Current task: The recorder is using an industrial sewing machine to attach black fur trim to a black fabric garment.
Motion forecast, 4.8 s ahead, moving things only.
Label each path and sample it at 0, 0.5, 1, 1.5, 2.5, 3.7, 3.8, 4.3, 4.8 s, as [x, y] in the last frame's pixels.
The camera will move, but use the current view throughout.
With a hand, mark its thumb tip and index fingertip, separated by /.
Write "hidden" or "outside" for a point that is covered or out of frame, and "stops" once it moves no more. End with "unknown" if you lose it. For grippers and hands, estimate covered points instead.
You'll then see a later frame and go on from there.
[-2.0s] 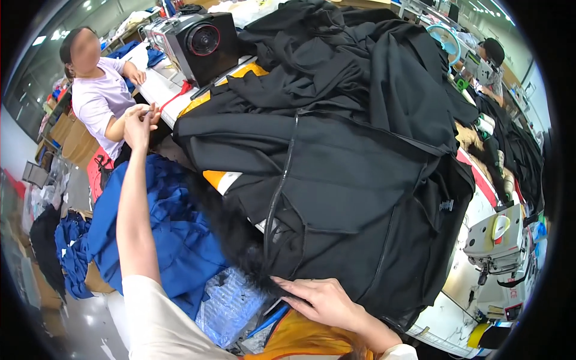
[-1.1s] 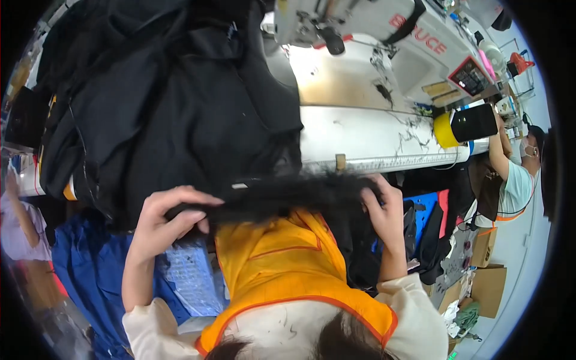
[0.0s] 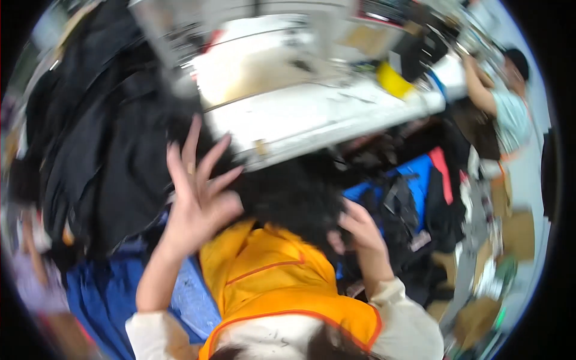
black fur trim strip: [292, 198] [237, 180] [369, 207] [291, 260] [298, 246] [314, 135] [296, 130] [285, 146] [279, 146]
black zippered garment: [121, 162] [121, 162] [121, 162] [121, 162] [121, 162] [114, 126] [106, 124] [118, 118] [116, 127]
left hand: [239, 197]/[180, 126] [86, 162]/[117, 121] [81, 283]/[77, 258] [125, 278]/[115, 272] [259, 274]/[264, 260] [163, 138]/[162, 105] [148, 120]/[148, 94] [155, 130]/[173, 113] [129, 134]/[136, 132]
right hand: [336, 213]/[321, 207] [240, 276]/[217, 241] [460, 156]/[475, 151] [390, 177]/[373, 173] [343, 175]/[325, 161] [246, 87]/[232, 80] [218, 99]/[207, 95] [204, 133]/[184, 127] [203, 130]/[175, 115]

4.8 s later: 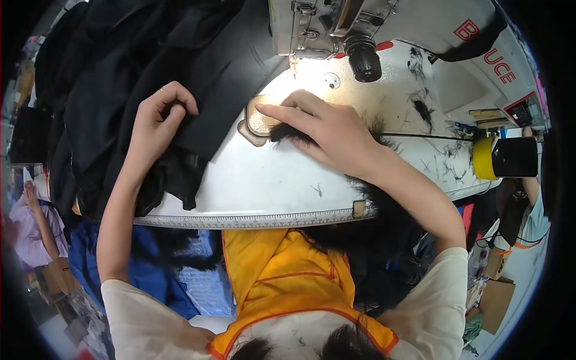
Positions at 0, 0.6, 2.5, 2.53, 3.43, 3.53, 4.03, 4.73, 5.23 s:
black fur trim strip: [389, 214] [381, 208] [391, 192] [392, 191] [398, 180] [397, 180] [397, 181] [396, 182] [392, 201]
black zippered garment: [157, 81] [175, 107] [166, 78] [167, 76] [152, 63] [149, 64] [144, 77] [143, 77] [140, 100]
left hand: [180, 109]/[192, 109] [145, 95]/[157, 69] [271, 107]/[283, 94] [270, 109]/[281, 96] [283, 76]/[284, 66] [279, 74]/[280, 64] [282, 75]/[282, 65] [282, 74]/[279, 66] [280, 117]/[277, 108]
right hand: [294, 138]/[263, 109] [295, 162]/[268, 146] [313, 112]/[305, 90] [315, 113]/[305, 93] [329, 89]/[332, 84] [327, 85]/[328, 80] [323, 85]/[330, 81] [321, 81]/[322, 72] [325, 115]/[318, 102]

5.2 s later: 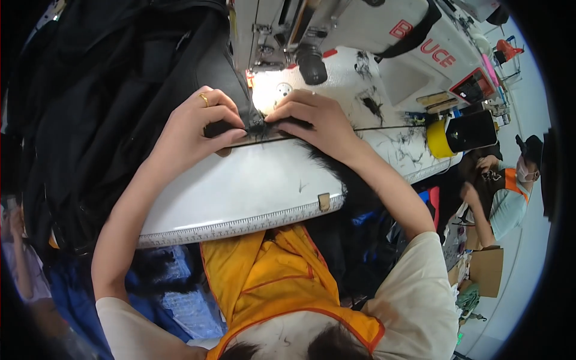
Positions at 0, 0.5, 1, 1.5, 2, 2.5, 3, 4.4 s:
black fur trim strip: [353, 189] [331, 181] [326, 184] [299, 187] [274, 188] [268, 190] [258, 192] [262, 190]
black zippered garment: [117, 117] [121, 111] [122, 114] [125, 109] [121, 104] [126, 115] [121, 115] [126, 111]
left hand: [238, 129]/[235, 121] [245, 120]/[237, 112] [239, 120]/[245, 105] [241, 108]/[235, 99] [244, 110]/[238, 97] [241, 121]/[241, 101] [238, 115]/[240, 101] [227, 129]/[243, 117]
right hand: [279, 122]/[272, 111] [262, 123]/[269, 116] [265, 128]/[271, 124] [256, 101]/[249, 105] [278, 105]/[270, 106] [260, 117]/[256, 102] [258, 117]/[255, 82] [269, 121]/[267, 114]

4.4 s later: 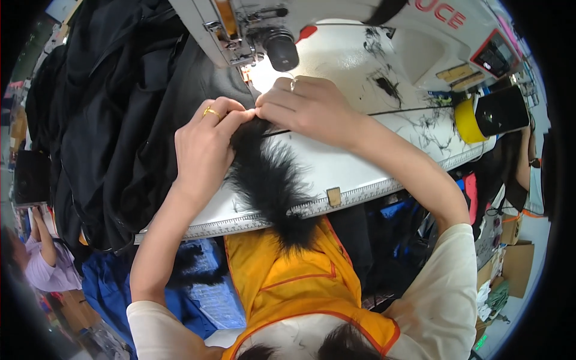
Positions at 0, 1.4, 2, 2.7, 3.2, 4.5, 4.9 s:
black fur trim strip: [270, 189] [261, 180] [246, 192] [246, 189] [248, 182] [244, 193] [244, 187]
black zippered garment: [131, 126] [137, 116] [126, 127] [132, 119] [133, 100] [128, 140] [127, 115]
left hand: [230, 130]/[243, 117] [231, 97]/[236, 89] [232, 117]/[234, 108] [238, 120]/[233, 112] [232, 102]/[237, 93] [216, 120]/[222, 106] [233, 99]/[240, 88]
right hand: [273, 117]/[269, 110] [295, 96]/[288, 96] [286, 117]/[262, 107] [291, 104]/[275, 98] [305, 92]/[309, 90] [286, 103]/[271, 91] [323, 71]/[324, 66]

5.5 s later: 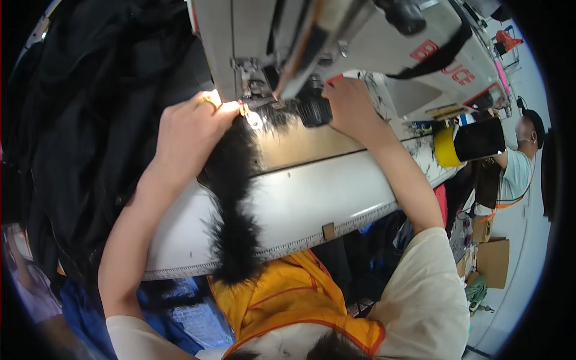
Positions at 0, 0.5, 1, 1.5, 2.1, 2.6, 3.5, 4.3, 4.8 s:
black fur trim strip: [234, 216] [214, 220] [208, 235] [205, 231] [212, 216] [200, 215] [210, 216] [207, 212] [204, 221]
black zippered garment: [112, 130] [89, 140] [102, 150] [106, 140] [105, 137] [89, 136] [106, 139] [98, 155] [103, 153]
left hand: [222, 122]/[231, 109] [204, 112]/[202, 106] [218, 147]/[219, 131] [213, 138]/[225, 126] [215, 118]/[220, 112] [206, 114]/[211, 106] [221, 127]/[227, 117] [216, 120]/[217, 99] [216, 156]/[225, 141]
right hand: [316, 111]/[313, 92] [294, 97]/[281, 90] [292, 132]/[260, 123] [310, 109]/[296, 102] [310, 95]/[296, 86] [288, 99]/[280, 93] [321, 105]/[302, 96] [317, 87]/[309, 82] [304, 123]/[267, 107]

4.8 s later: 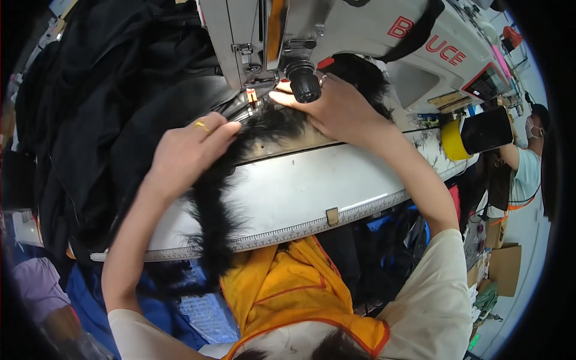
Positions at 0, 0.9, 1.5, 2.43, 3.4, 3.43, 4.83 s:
black fur trim strip: [212, 202] [223, 191] [222, 182] [214, 199] [218, 185] [217, 187] [222, 188]
black zippered garment: [121, 135] [127, 127] [126, 126] [125, 136] [128, 124] stops
left hand: [226, 142]/[233, 128] [231, 120]/[233, 114] [222, 113]/[226, 107] [228, 129]/[233, 118] [230, 110]/[232, 105] [229, 111]/[231, 105] [231, 115]/[239, 105]
right hand: [308, 114]/[273, 98] [297, 105]/[299, 99] [305, 97]/[296, 91] [300, 103]/[270, 97] [311, 86]/[311, 85] [311, 85]/[311, 83] [322, 87]/[307, 78]

